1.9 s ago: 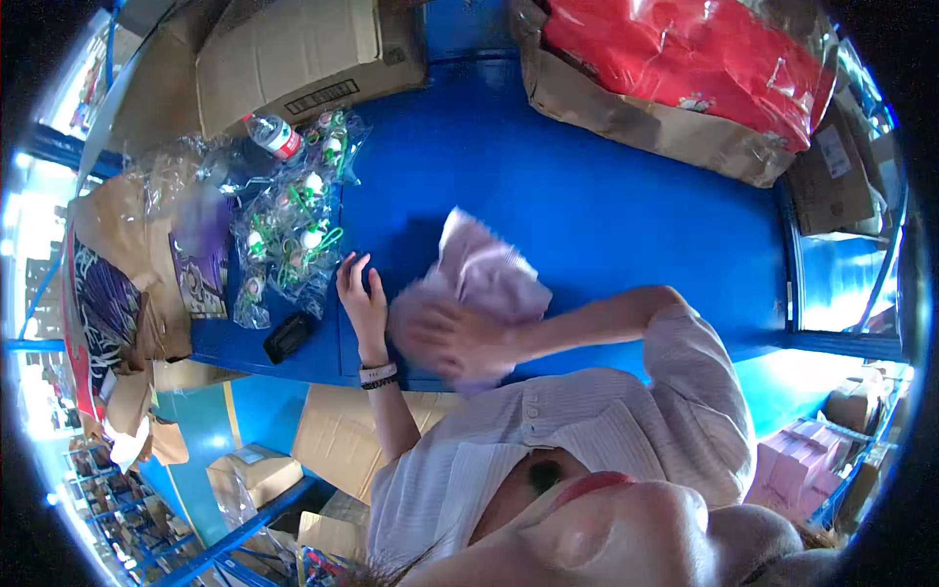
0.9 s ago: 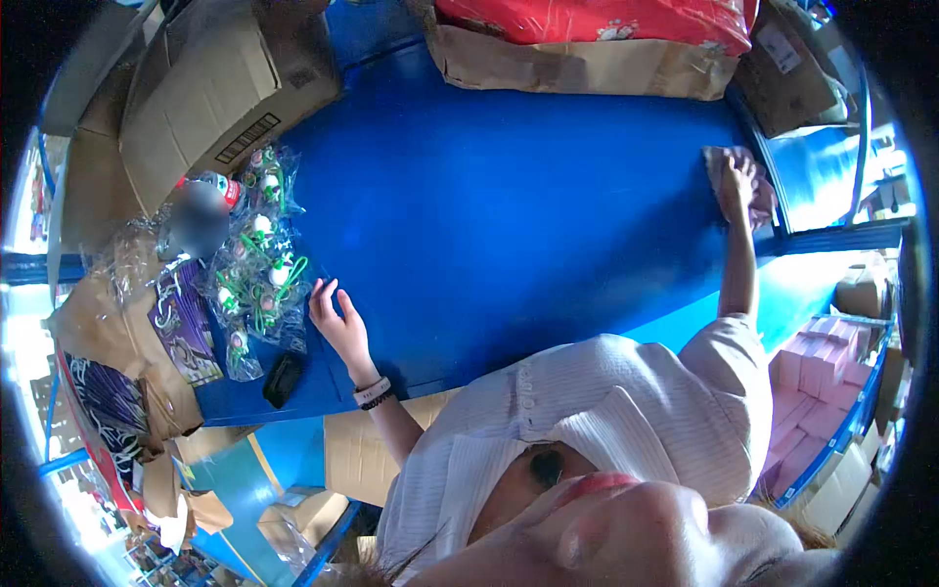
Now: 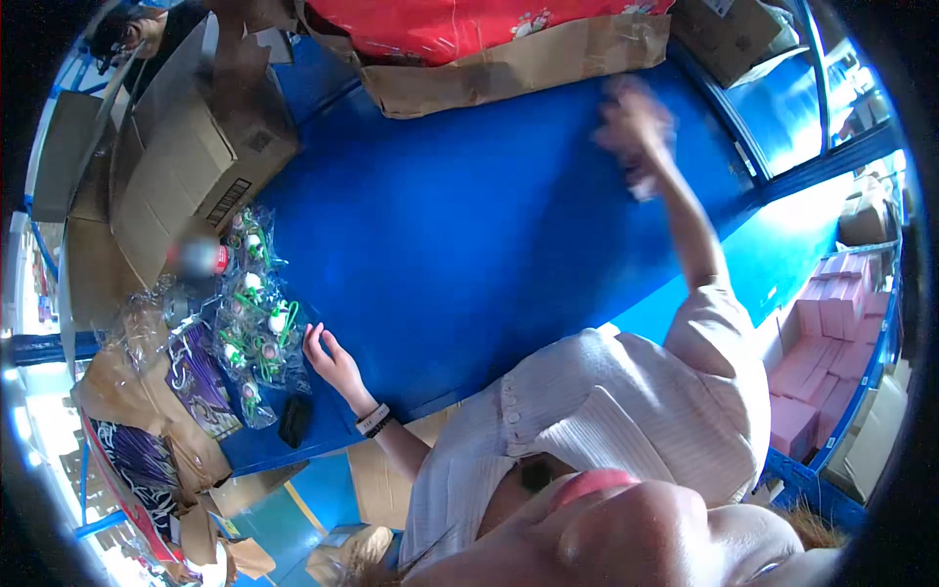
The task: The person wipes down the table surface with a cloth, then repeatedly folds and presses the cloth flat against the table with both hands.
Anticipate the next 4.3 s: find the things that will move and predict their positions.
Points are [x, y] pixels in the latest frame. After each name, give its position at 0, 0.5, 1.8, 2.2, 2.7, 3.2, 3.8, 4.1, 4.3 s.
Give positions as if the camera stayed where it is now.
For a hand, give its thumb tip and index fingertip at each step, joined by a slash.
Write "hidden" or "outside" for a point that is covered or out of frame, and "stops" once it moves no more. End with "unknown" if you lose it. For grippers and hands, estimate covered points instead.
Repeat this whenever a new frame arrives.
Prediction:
light pink cloth: [638, 136] [660, 173] [707, 184] [432, 220] [457, 181] [726, 159] [412, 251] [404, 308] [624, 131]
right hand: [613, 116]/[613, 89] [593, 175]/[603, 138] [686, 171]/[697, 151] [389, 267]/[372, 240] [437, 185]/[424, 165] [688, 134]/[699, 124] [378, 317]/[359, 291] [409, 337]/[381, 322] [600, 122]/[602, 98]

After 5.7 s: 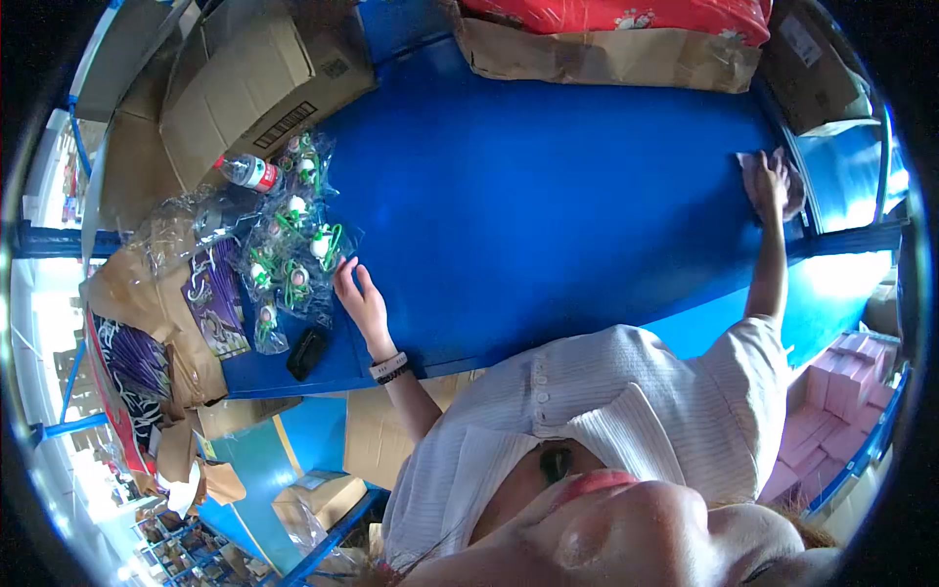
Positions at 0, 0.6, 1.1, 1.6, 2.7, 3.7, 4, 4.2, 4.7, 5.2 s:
light pink cloth: [772, 186] [529, 210] [603, 148] [763, 239] [787, 234] [459, 233] [746, 161] [769, 169] [455, 256] [694, 138]
right hand: [755, 148]/[765, 139] [479, 271]/[467, 234] [606, 139]/[590, 114] [731, 207]/[747, 185] [784, 216]/[788, 195] [453, 250]/[428, 226] [715, 135]/[724, 117] [741, 146]/[753, 133] [416, 327]/[391, 299] [677, 122]/[678, 101]

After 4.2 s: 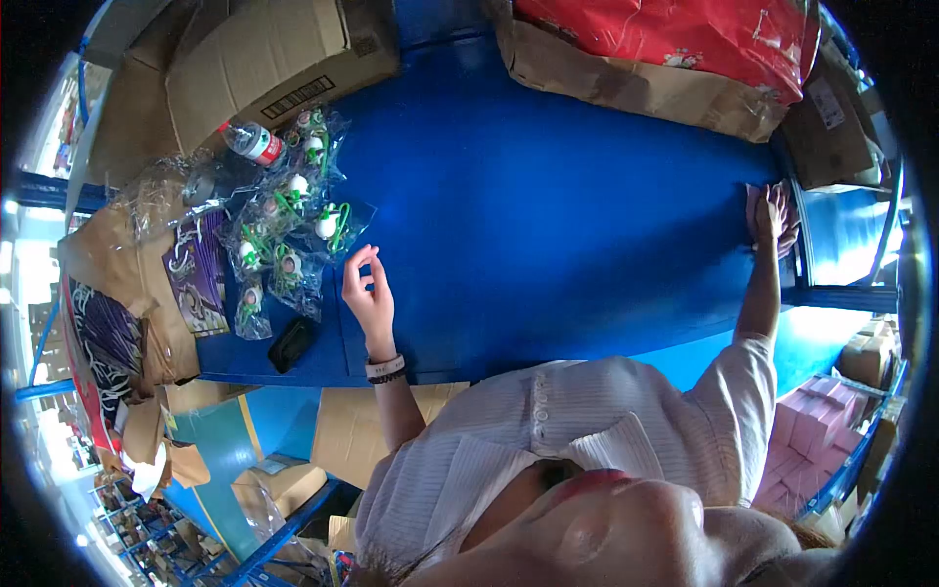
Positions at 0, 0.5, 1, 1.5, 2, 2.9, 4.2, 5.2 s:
light pink cloth: [773, 219] [465, 264] [715, 183] [751, 225] [448, 290] [758, 231] [771, 216] [590, 228]
left hand: [380, 261]/[370, 246] [362, 265]/[355, 251] [367, 269]/[365, 256] [376, 261]/[376, 249] [335, 281]/[333, 266] [350, 269]/[346, 253] [335, 273]/[330, 260] [350, 267]/[345, 258]
right hand: [750, 193]/[764, 183] [416, 332]/[393, 300] [703, 165]/[706, 144] [718, 179]/[729, 169] [411, 375]/[379, 341] [733, 184]/[749, 181] [747, 189]/[760, 177] [577, 240]/[552, 210]

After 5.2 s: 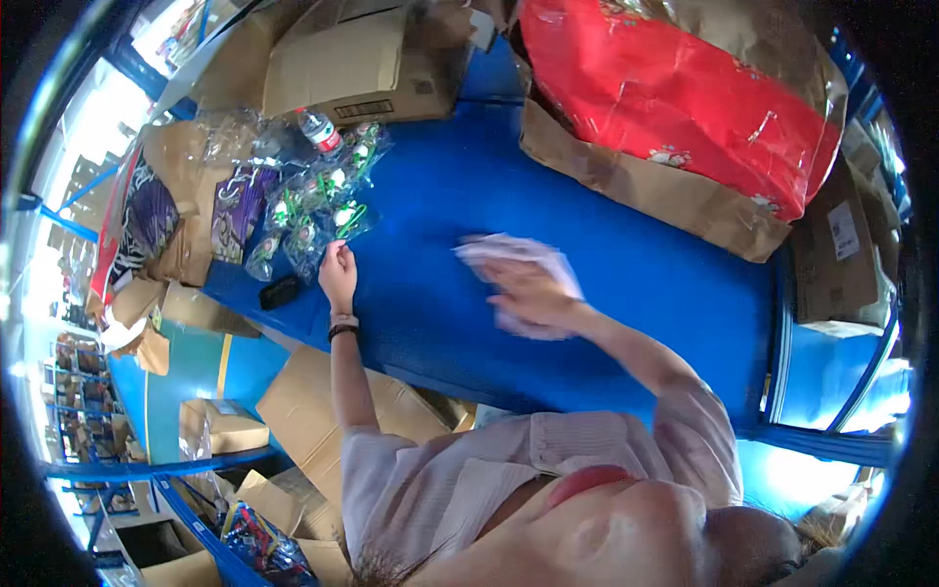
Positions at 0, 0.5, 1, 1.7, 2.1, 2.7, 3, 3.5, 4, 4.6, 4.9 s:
light pink cloth: [527, 285] [708, 309] [437, 289] [717, 308] [543, 279] [610, 246] [667, 281] [568, 309] [551, 260] [555, 310] [558, 328]
left hand: [345, 252]/[344, 244] [348, 250]/[346, 240] [343, 254]/[341, 243] [346, 253]/[344, 242] [346, 253]/[345, 244] [347, 253]/[346, 246] [419, 242]/[417, 229] [550, 330]/[560, 300] [535, 279]/[527, 231] [546, 355]/[546, 303] [544, 373]/[546, 319]
right hand: [510, 290]/[499, 260] [663, 274]/[683, 254] [380, 343]/[370, 312] [690, 282]/[705, 262] [481, 327]/[473, 286] [574, 254]/[572, 233] [621, 282]/[631, 252] [552, 350]/[536, 333] [540, 262]/[539, 227] [562, 335]/[555, 297] [558, 349]/[549, 308]

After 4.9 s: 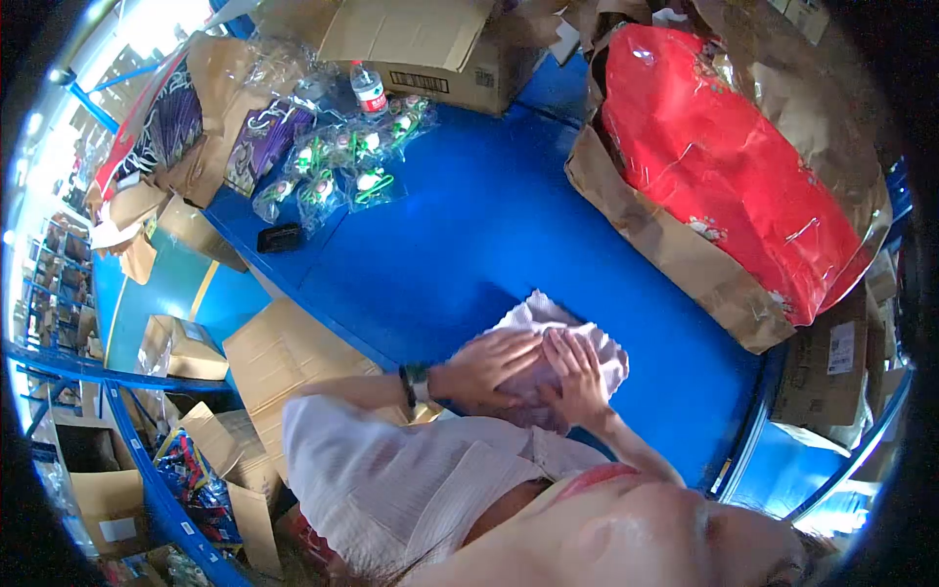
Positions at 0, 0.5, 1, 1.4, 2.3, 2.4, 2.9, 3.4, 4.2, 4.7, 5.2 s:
light pink cloth: [549, 360] [543, 215] [551, 277] [538, 372] [547, 204] [549, 208] [548, 377] [562, 318] [569, 291] [547, 375] [565, 236]
left hand: [522, 400]/[540, 347] [542, 226]/[546, 187] [541, 300]/[544, 255] [520, 415]/[541, 367] [556, 215]/[549, 180] [555, 220]/[552, 188] [536, 419]/[551, 374] [552, 356]/[563, 304] [554, 306]/[568, 268] [522, 393]/[549, 350] [551, 240]/[567, 209]
right hand: [541, 379]/[545, 338] [543, 208]/[552, 180] [550, 288]/[558, 254] [539, 408]/[546, 369] [551, 207]/[551, 181] [554, 210]/[560, 187] [546, 400]/[560, 367] [550, 336]/[575, 296] [563, 297]/[576, 270] [528, 388]/[554, 351] [559, 233]/[572, 212]

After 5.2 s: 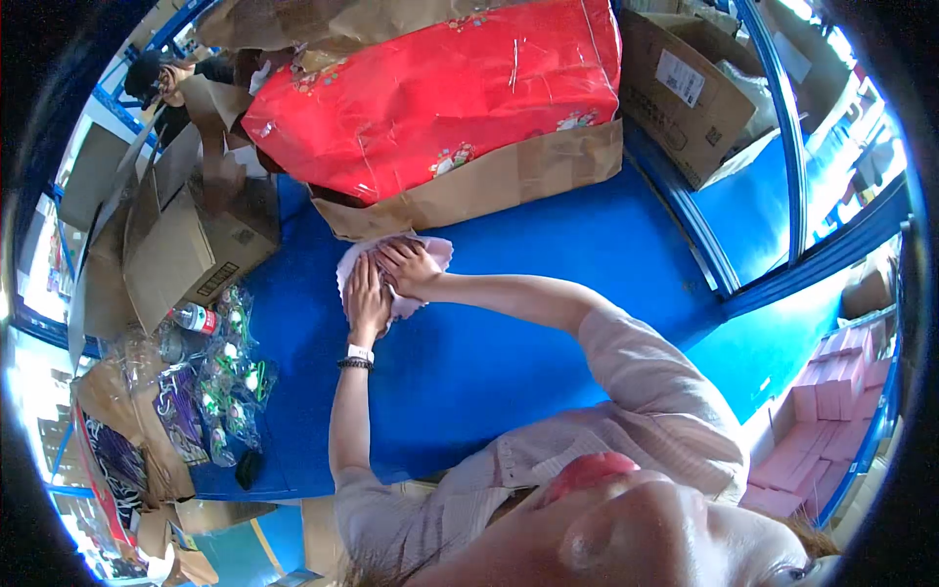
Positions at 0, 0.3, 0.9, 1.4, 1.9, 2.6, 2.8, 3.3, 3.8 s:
light pink cloth: [390, 276] [380, 270] [474, 377] [419, 322] [346, 267] [454, 395] [453, 393] [349, 306] [313, 263]
left hand: [386, 289]/[371, 259] [374, 274]/[362, 247] [486, 410]/[461, 363] [424, 342]/[399, 301] [351, 268]/[335, 247] [471, 434]/[446, 384] [468, 442]/[447, 391] [348, 315]/[328, 288] [312, 268]/[302, 248]
right hand: [384, 280]/[376, 256] [375, 265]/[368, 243] [492, 397]/[469, 365] [419, 335]/[402, 301] [354, 266]/[341, 244] [484, 403]/[455, 379] [480, 414]/[450, 385] [351, 311]/[333, 282] [311, 265]/[301, 242]

